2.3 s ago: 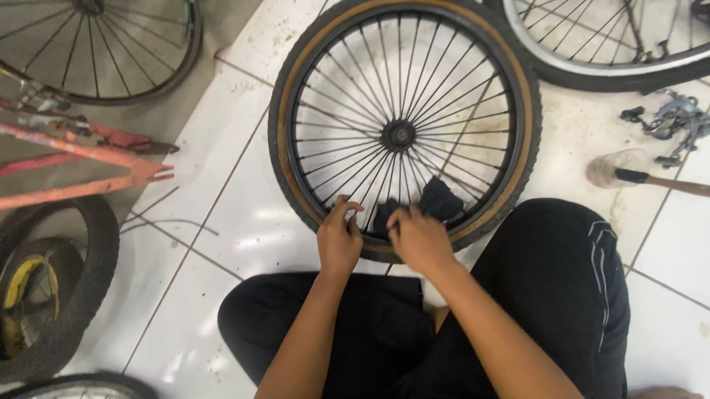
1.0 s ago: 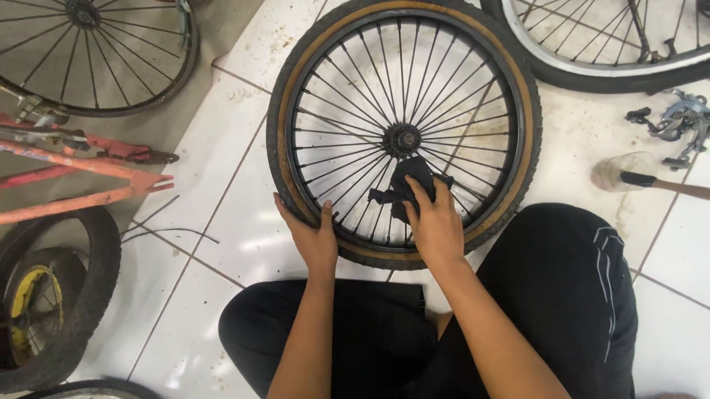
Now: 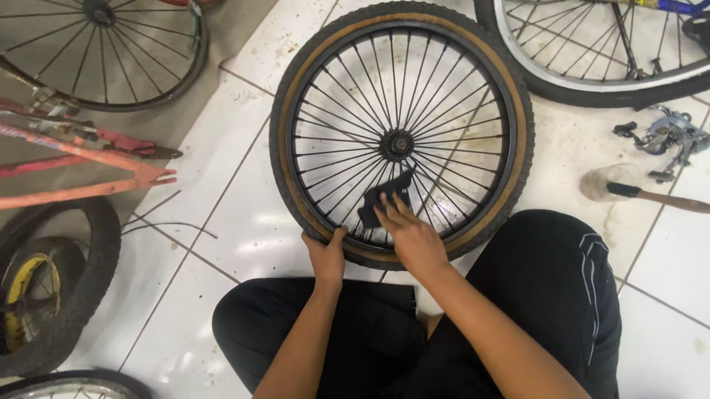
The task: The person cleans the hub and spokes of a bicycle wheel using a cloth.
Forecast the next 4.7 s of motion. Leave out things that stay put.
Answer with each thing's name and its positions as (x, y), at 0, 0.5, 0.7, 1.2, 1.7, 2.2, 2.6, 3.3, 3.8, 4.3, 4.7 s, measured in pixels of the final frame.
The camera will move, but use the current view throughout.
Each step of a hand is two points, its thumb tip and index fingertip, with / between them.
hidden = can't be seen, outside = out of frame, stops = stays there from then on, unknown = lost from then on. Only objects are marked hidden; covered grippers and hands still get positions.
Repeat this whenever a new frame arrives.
black cleaning cloth: (385, 199) (383, 186) (383, 212) (386, 196) (390, 195) (389, 217) (383, 228) (387, 239) (391, 230) (382, 242) (384, 156)
left hand: (344, 223)/(315, 222) (345, 225)/(317, 224) (345, 223)/(317, 223) (343, 223)/(315, 221) (344, 221)/(316, 221) (346, 222)/(318, 221) (346, 222)/(317, 220) (318, 219)/(315, 230) (318, 221)/(308, 222) (329, 231)/(317, 239) (329, 230)/(313, 232)
right hand: (395, 228)/(373, 210) (394, 210)/(377, 190) (400, 242)/(381, 221) (395, 226)/(372, 198) (396, 229)/(379, 199) (390, 253)/(374, 225) (389, 254)/(376, 232) (391, 266)/(391, 247) (383, 254)/(379, 238) (379, 254)/(374, 245) (392, 190)/(379, 164)

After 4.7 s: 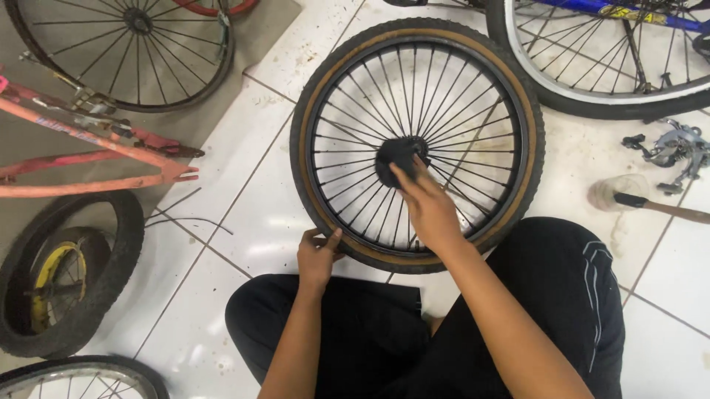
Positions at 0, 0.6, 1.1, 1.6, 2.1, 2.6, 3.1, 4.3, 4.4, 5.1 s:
black cleaning cloth: (396, 160) (390, 185) (394, 171) (391, 203) (400, 193) (382, 218) (400, 204) (377, 184) (370, 199) (391, 219)
left hand: (340, 228)/(325, 231) (353, 231)/(337, 237) (351, 227)/(318, 223) (349, 227)/(315, 219) (349, 228)/(317, 221) (348, 226)/(316, 219) (355, 235)/(324, 227) (342, 223)/(341, 233) (342, 223)/(342, 234) (333, 218)/(319, 222)
right hand: (402, 192)/(391, 167) (410, 221)/(385, 202) (415, 194)/(388, 170) (415, 232)/(391, 207) (412, 216)/(397, 195) (396, 246)/(376, 225) (404, 223)/(395, 199) (374, 199)/(367, 181) (369, 216)/(359, 201) (401, 233)/(389, 217)

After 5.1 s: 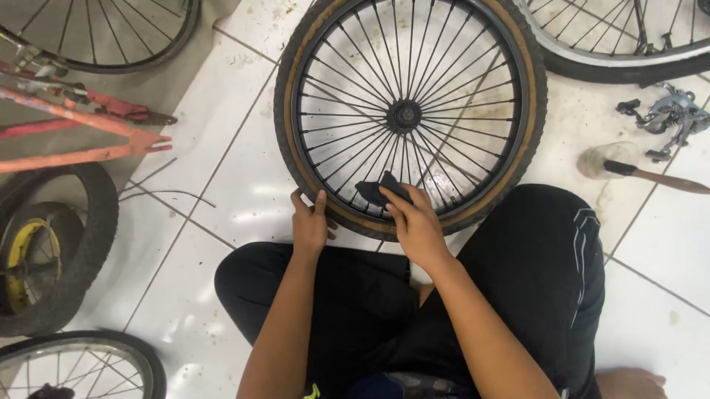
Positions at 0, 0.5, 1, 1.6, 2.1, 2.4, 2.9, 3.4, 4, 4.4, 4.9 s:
black cleaning cloth: (382, 191) (397, 179) (393, 183) (382, 190) (383, 166) (382, 155) (362, 165) (395, 199) (390, 156) (374, 173) (367, 180)
left hand: (321, 190)/(307, 193) (352, 214)/(330, 214) (325, 196)/(313, 200) (324, 205)/(316, 215) (359, 227)/(350, 249) (311, 194)/(307, 206) (320, 197)/(318, 210) (343, 199)/(333, 214) (362, 213)/(350, 228) (342, 189)/(328, 204) (346, 192)/(332, 208)
right hand: (392, 205)/(380, 188) (405, 195)/(397, 176) (394, 202)/(387, 185) (384, 207)/(378, 189) (382, 183)/(374, 160) (384, 178)/(364, 155) (372, 188)/(356, 167) (380, 226)/(370, 213) (390, 187)/(367, 161) (386, 194)/(372, 180) (372, 207)/(362, 179)

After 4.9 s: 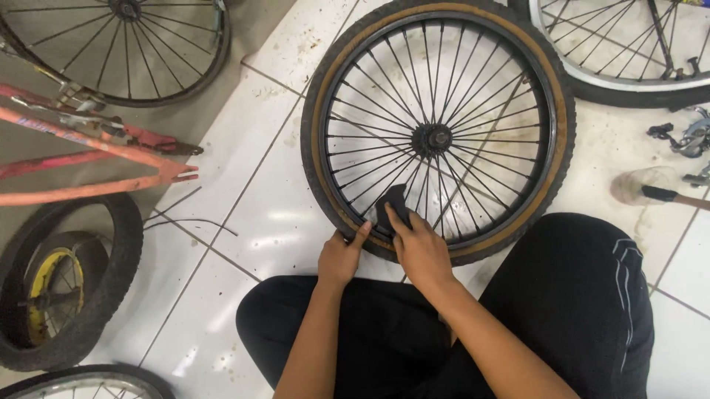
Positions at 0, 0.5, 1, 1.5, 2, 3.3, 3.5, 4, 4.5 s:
black cleaning cloth: (392, 207) (399, 202) (416, 163) (390, 206) (402, 190) (397, 199) (384, 218) (386, 213) (412, 186)
left hand: (370, 220)/(354, 235) (351, 212)/(343, 234) (355, 209)/(340, 231) (358, 216)/(347, 239) (388, 241)/(375, 275) (359, 216)/(342, 223) (360, 220)/(343, 227) (376, 220)/(365, 240) (365, 223)/(355, 244)
right hand: (397, 235)/(386, 206) (413, 230)/(389, 215) (418, 193)/(403, 165) (400, 229)/(380, 210) (413, 220)/(392, 209) (409, 224)/(385, 209) (399, 224)/(381, 207) (404, 232)/(383, 216) (426, 208)/(406, 191)

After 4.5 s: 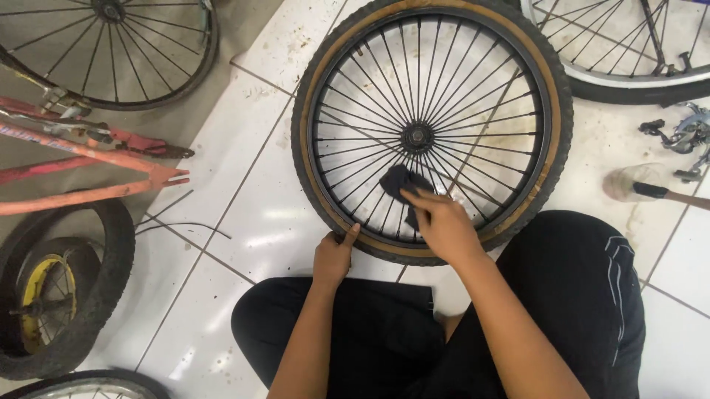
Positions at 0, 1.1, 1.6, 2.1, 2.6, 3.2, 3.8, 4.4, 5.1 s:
black cleaning cloth: (405, 187) (403, 162) (384, 207) (380, 213) (372, 212) (394, 202) (390, 186) (388, 167) (385, 184)
left hand: (359, 224)/(350, 245) (352, 217)/(345, 231) (352, 213)/(344, 229) (353, 213)/(346, 230) (335, 206)/(342, 233) (355, 229)/(341, 243) (353, 232)/(296, 211) (372, 247)/(314, 217) (353, 215)/(311, 213)
right hand: (419, 209)/(399, 192) (410, 175)/(396, 151) (394, 218)/(378, 198) (394, 236)/(378, 222) (389, 231)/(367, 224) (408, 219)/(387, 209) (398, 220)/(382, 194) (398, 195)/(381, 174) (398, 203)/(385, 187)

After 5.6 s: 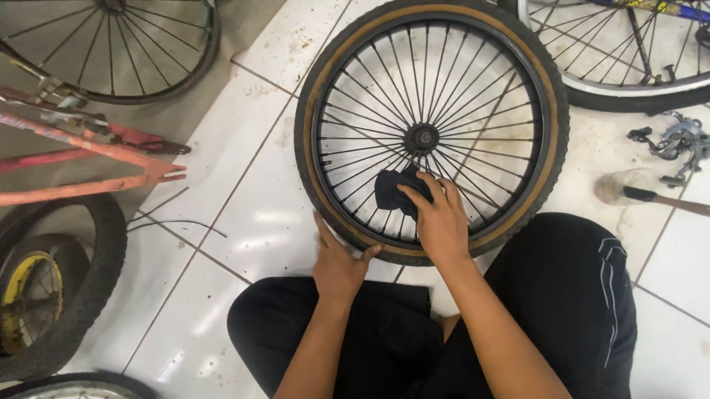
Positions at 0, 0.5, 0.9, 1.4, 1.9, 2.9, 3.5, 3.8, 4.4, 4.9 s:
black cleaning cloth: (398, 188) (405, 200) (419, 205) (424, 190) (423, 191) (416, 200) (404, 201) (412, 236) (412, 225) (404, 204)
left hand: (380, 249)/(312, 212) (389, 261)/(371, 234) (358, 259)/(381, 234) (370, 250)/(386, 237) (359, 256)/(373, 236) (363, 243)/(373, 234) (359, 252)/(370, 235) (360, 253)/(369, 236) (370, 256)/(377, 239) (395, 264)/(399, 242)
right hand: (421, 203)/(402, 188) (432, 209)/(411, 198) (449, 206)/(426, 201) (453, 196)/(427, 185) (447, 191)/(425, 181) (441, 215)/(422, 210) (426, 219)/(405, 207) (434, 248)/(416, 239) (428, 235)/(411, 221) (419, 219)/(402, 205)

